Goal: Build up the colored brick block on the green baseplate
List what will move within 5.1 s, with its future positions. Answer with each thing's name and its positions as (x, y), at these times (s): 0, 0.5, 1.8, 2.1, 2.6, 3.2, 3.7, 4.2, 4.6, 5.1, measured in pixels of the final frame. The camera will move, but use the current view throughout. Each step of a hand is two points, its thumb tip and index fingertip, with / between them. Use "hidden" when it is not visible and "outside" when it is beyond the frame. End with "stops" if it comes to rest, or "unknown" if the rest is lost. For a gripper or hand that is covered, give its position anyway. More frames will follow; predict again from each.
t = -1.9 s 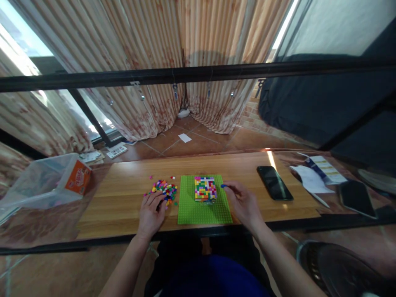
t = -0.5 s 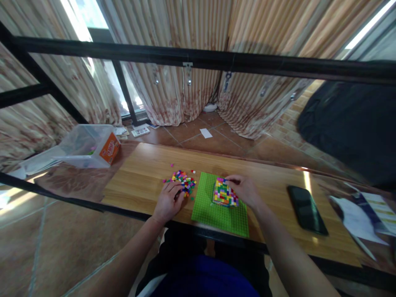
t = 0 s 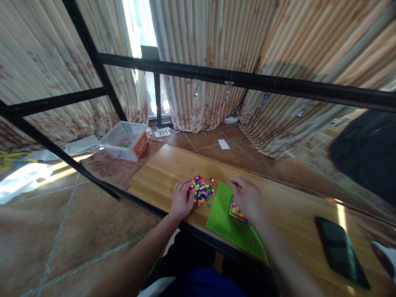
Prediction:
small white brick: (213, 180) hidden hidden (198, 189) (183, 187) (185, 188) (184, 188) (225, 206) (233, 214) (257, 207)
small red brick: (210, 179) hidden (219, 202) (252, 199) (249, 196) (249, 195) (247, 195) hidden hidden hidden
left hand: (193, 190)/(195, 185) (199, 172)/(201, 171) (219, 205)/(221, 206) (199, 191)/(199, 191) (183, 189)/(181, 188) (184, 190)/(184, 189) (185, 190)/(183, 188) (227, 210)/(224, 206) (239, 218)/(233, 207) (225, 215)/(223, 208)
right hand: (232, 184)/(227, 182) (212, 179)/(209, 180) (223, 205)/(217, 202) (253, 202)/(246, 197) (254, 197)/(247, 196) (250, 195)/(244, 195) (250, 196)/(244, 195) (239, 213)/(232, 207) (238, 219)/(232, 212) (260, 209)/(254, 205)

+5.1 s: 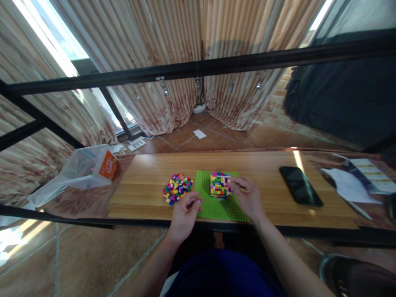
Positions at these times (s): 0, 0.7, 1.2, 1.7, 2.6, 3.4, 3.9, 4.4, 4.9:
small white brick: (229, 181) (224, 175) (224, 175) (224, 175) hidden hidden hidden hidden hidden
left hand: (201, 201)/(200, 196) (190, 207)/(191, 203) (190, 207)/(192, 203) (190, 207)/(192, 203) (199, 202)/(203, 200) (217, 200)/(221, 204) (169, 194)/(170, 191) stops
right hand: (229, 183)/(226, 181) (224, 175)/(222, 173) (223, 175)/(222, 174) (223, 175)/(222, 175) (225, 195)/(221, 192) (220, 202)/(215, 198) (232, 174)/(228, 174) (228, 174)/(224, 176) (228, 175)/(224, 177)

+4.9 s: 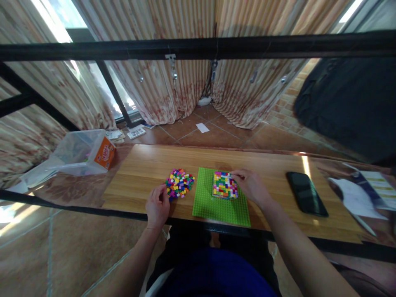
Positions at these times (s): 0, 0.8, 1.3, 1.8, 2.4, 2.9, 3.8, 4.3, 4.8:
right hand: (233, 175)/(228, 177) (193, 189)/(191, 190) (190, 189)/(190, 190) (190, 189)/(186, 191) (239, 177)/(234, 176) (236, 175)/(230, 164) (236, 176)/(231, 164) (198, 183)/(193, 181) (194, 182)/(194, 183)

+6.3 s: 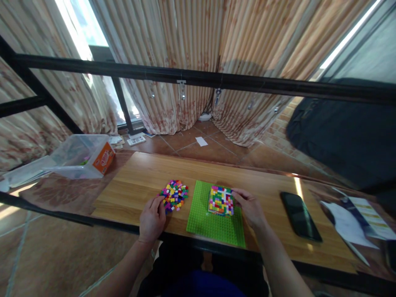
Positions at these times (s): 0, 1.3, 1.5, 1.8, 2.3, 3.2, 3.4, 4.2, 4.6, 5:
right hand: (232, 192)/(230, 191) (240, 197)/(237, 196) (240, 199)/(238, 197) (235, 194)/(233, 193) (232, 192)/(231, 191) (232, 195)/(233, 194) (218, 198)/(217, 198) (184, 206)/(181, 210) (203, 203)/(200, 207) (231, 194)/(229, 195)

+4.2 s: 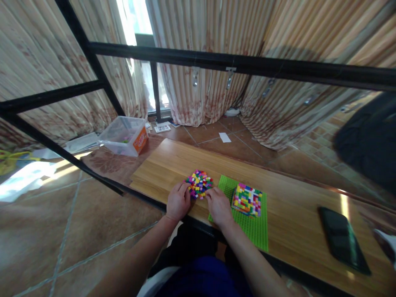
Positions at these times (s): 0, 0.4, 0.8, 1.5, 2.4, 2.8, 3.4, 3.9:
right hand: (207, 195)/(204, 199) (230, 197)/(225, 199) (260, 194)/(257, 195) (259, 193)/(258, 192) (258, 188)/(252, 190) (258, 189)/(254, 190) (246, 188)/(243, 186) (201, 188)/(197, 190)

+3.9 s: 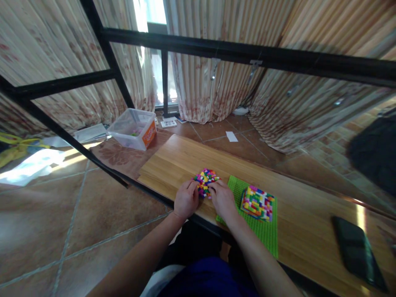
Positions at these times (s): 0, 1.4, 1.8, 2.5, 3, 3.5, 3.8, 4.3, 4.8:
right hand: (210, 187)/(205, 189) (270, 195)/(266, 197) (271, 194)/(270, 194) (269, 191)/(262, 192) (267, 191)/(262, 187) (204, 189)/(202, 186) (206, 187)/(203, 186) (258, 196)/(257, 194) (274, 197)/(271, 196)

